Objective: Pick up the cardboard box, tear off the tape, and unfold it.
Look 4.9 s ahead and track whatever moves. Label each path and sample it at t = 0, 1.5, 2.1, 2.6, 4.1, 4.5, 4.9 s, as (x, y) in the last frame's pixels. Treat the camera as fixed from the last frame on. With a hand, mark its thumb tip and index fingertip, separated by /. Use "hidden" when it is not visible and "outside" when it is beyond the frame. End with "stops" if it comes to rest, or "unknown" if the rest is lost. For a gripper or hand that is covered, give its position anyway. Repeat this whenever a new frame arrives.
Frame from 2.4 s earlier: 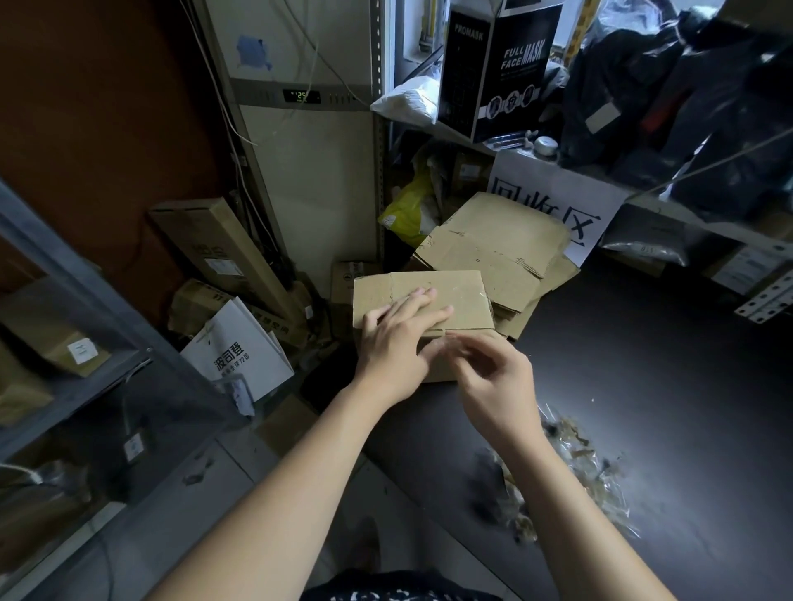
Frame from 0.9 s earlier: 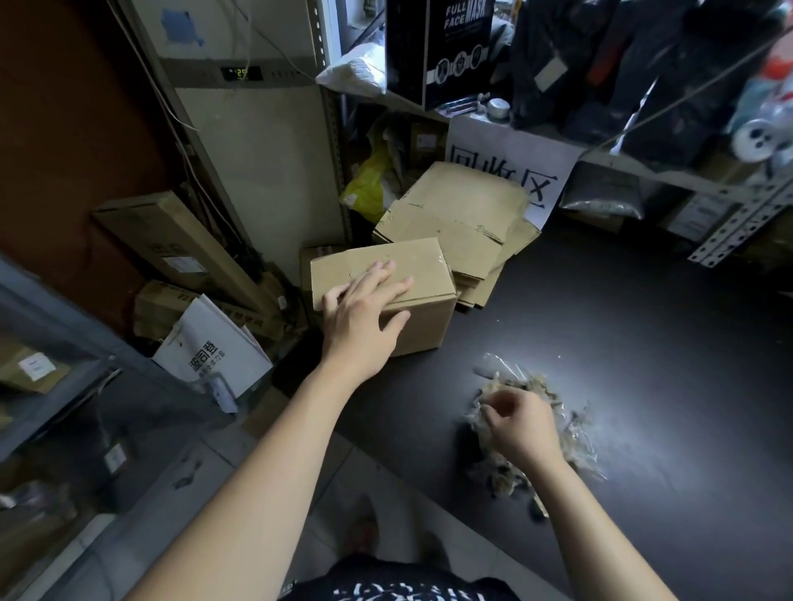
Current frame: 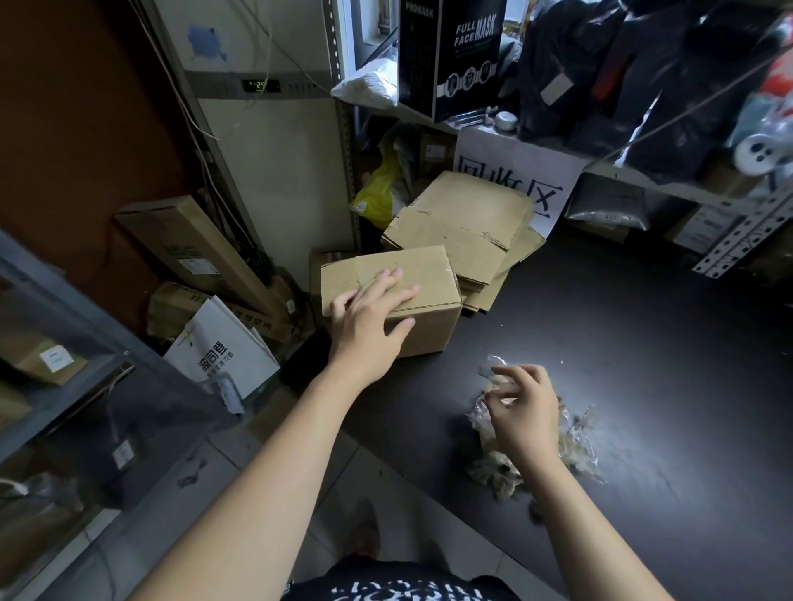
strip of clear packing tape: hidden hidden hidden hidden hidden (414, 315) (465, 307)
left hand: (409, 316)/(416, 282) (407, 326)/(403, 304) (408, 324)/(404, 303) (376, 324)/(373, 314) (377, 325)/(377, 290) (371, 328)/(387, 304) (356, 320)/(371, 301)
right hand: (495, 396)/(485, 372) (499, 405)/(494, 387) (483, 384)/(498, 368) (441, 347)/(437, 306) (404, 318)/(400, 318) (429, 317)/(420, 318) (486, 303)/(478, 303)

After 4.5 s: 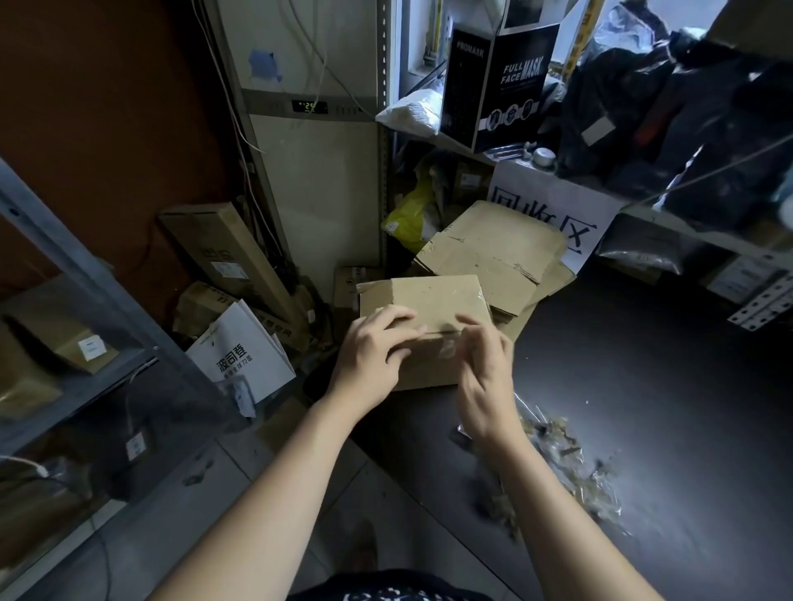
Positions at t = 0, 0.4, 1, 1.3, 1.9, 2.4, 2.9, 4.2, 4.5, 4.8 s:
small brown cardboard box: (424, 325) (421, 325) (412, 320) (414, 323) (410, 318) stops
strip of clear packing tape: (449, 343) (499, 340) (487, 353) (511, 342) (456, 352) (471, 352) (457, 341) (447, 339) stops
left hand: (402, 351)/(421, 329) (388, 342)/(405, 324) (447, 352)/(435, 317) (457, 355)/(428, 325) (449, 348)/(424, 323) (430, 350)/(414, 320) (434, 346)/(435, 304) stops
right hand: (464, 347)/(454, 347) (522, 338)/(513, 337) (508, 351)/(514, 341) (560, 341)/(609, 321) (454, 350)/(470, 338) (489, 342)/(484, 346) (462, 339)/(465, 337) (445, 339)/(452, 345) (435, 352)/(438, 346) (435, 345)/(450, 335)

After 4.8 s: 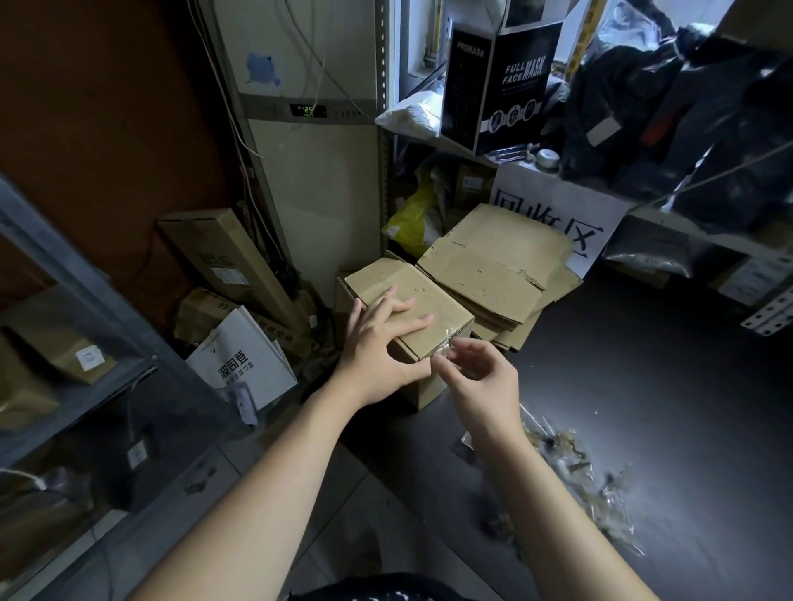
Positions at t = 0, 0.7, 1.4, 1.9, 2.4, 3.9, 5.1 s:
small brown cardboard box: (409, 325) (409, 324) (417, 320) (420, 318) (425, 323) (432, 345) (422, 338)
strip of clear packing tape: (445, 349) (446, 352) (507, 341) (534, 365) (500, 457) hidden hidden
left hand: (435, 357)/(434, 312) (445, 345)/(431, 314) (426, 341)/(425, 317) (424, 342)/(418, 308) (429, 346)/(424, 311) (435, 346)/(428, 304) (409, 326)/(392, 276)
right hand: (436, 356)/(451, 346) (452, 358)/(454, 361) (526, 344)/(525, 346) (580, 382)/(578, 381) (513, 473)/(512, 443) (508, 438)/(503, 418) (474, 366)/(487, 342)

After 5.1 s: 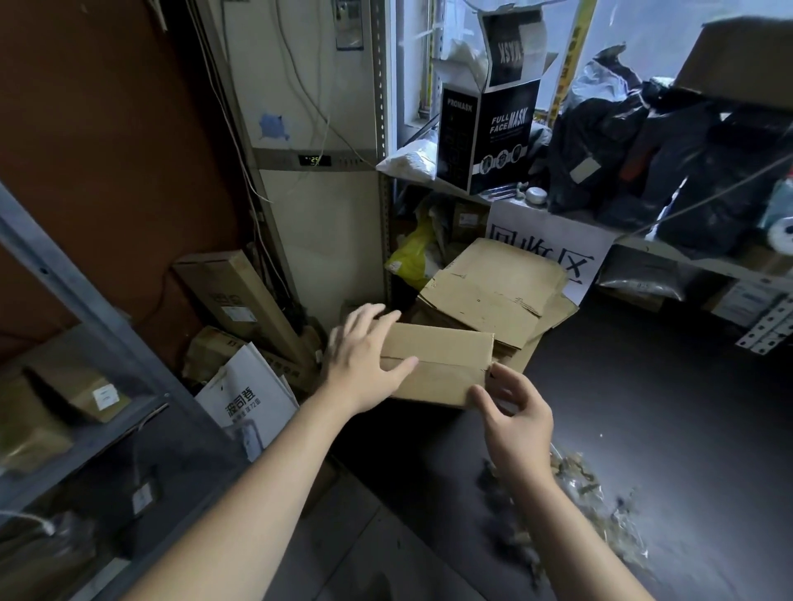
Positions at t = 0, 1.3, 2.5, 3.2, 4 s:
small brown cardboard box: (428, 364) (449, 374) (464, 379) (463, 385) (423, 394)
left hand: (415, 353)/(397, 307) (420, 381)/(418, 364) (467, 411)/(468, 378) (469, 419)/(464, 379) (476, 427)/(457, 387)
right hand: (478, 389)/(488, 366) (475, 399)/(473, 393) (489, 410)/(489, 410) (489, 427)/(494, 408) (478, 434)/(478, 422)

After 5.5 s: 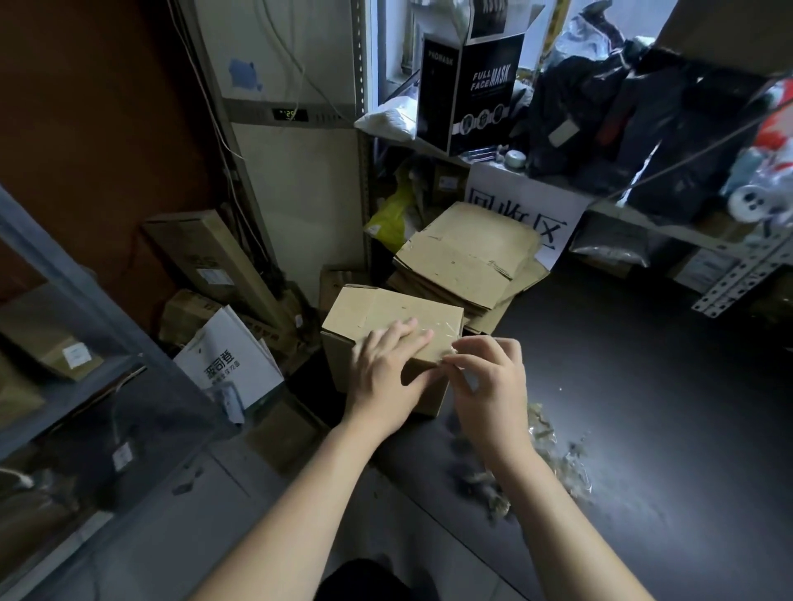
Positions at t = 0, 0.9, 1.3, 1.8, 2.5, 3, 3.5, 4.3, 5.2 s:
small brown cardboard box: (392, 342) (392, 337) (397, 336) (396, 333) (395, 336) (394, 335) (394, 338) (396, 341) (410, 338)
right hand: (447, 363)/(443, 363) (464, 370)/(453, 368) (466, 371)/(466, 381) (494, 429)/(496, 426) (490, 445)/(482, 430) (515, 442)/(511, 432) (513, 462)/(514, 448) (509, 448)/(510, 429) (469, 362)/(480, 333)

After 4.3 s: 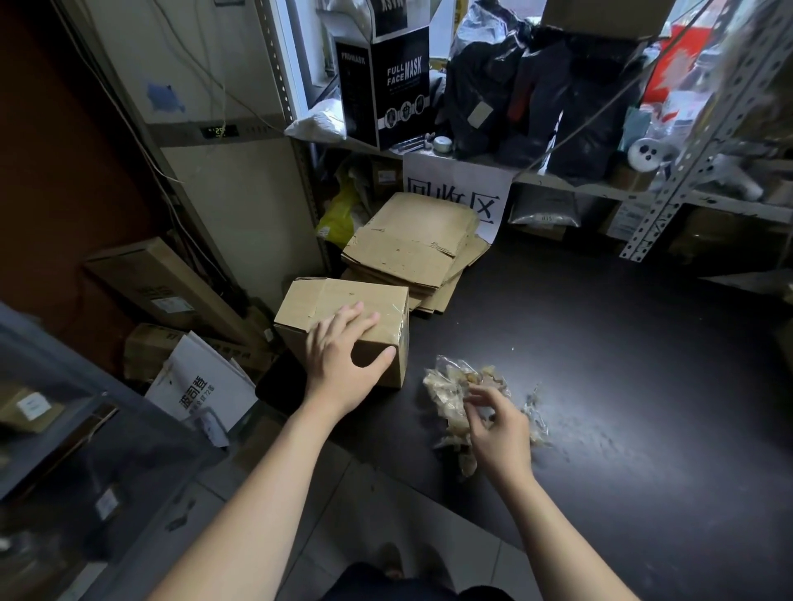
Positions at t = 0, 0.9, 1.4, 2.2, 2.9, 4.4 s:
small brown cardboard box: (343, 328) (355, 324) (359, 317) (365, 312) (363, 313) (340, 376)
left hand: (391, 345)/(378, 315) (395, 349)/(376, 324) (397, 349)/(387, 319) (372, 353)/(371, 336) (375, 356)/(364, 327) (401, 405)/(388, 355)
right hand: (466, 408)/(464, 390) (412, 335)/(419, 308) (407, 337)/(401, 323) (405, 338)/(404, 316) (381, 346)/(383, 344) (417, 381)/(434, 371)

